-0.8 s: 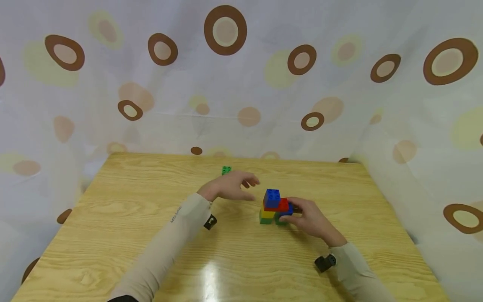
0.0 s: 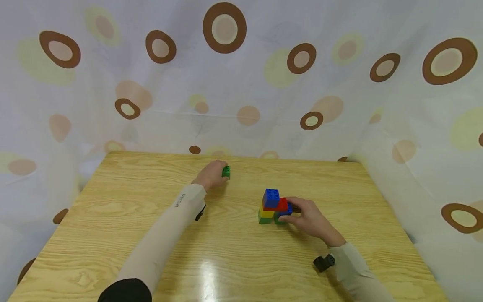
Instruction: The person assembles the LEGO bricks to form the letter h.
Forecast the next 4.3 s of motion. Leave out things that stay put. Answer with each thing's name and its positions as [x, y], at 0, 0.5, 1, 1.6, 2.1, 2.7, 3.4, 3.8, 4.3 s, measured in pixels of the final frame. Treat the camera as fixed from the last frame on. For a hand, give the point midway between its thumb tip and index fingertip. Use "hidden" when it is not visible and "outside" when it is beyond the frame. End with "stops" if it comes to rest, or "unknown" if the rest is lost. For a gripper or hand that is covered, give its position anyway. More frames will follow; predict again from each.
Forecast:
blue square LEGO brick: [271, 198] [271, 198] [271, 198] [271, 198] [271, 198] [271, 198] [271, 198] [272, 203] [258, 186]
green square LEGO brick: [226, 172] [228, 173] [261, 169] [275, 186] [277, 188] [276, 188] [274, 189] [274, 190] [259, 171]
multicolored LEGO arch with red top: [275, 211] [275, 211] [275, 211] [275, 211] [275, 211] [275, 211] [275, 211] [275, 210] [263, 208]
left hand: [235, 170] [237, 170] [269, 165] [284, 184] [281, 191] [283, 194] [273, 202] [270, 206] [258, 196]
right hand: [282, 209] [282, 209] [282, 209] [282, 209] [281, 209] [283, 209] [288, 204] [287, 206] [275, 199]

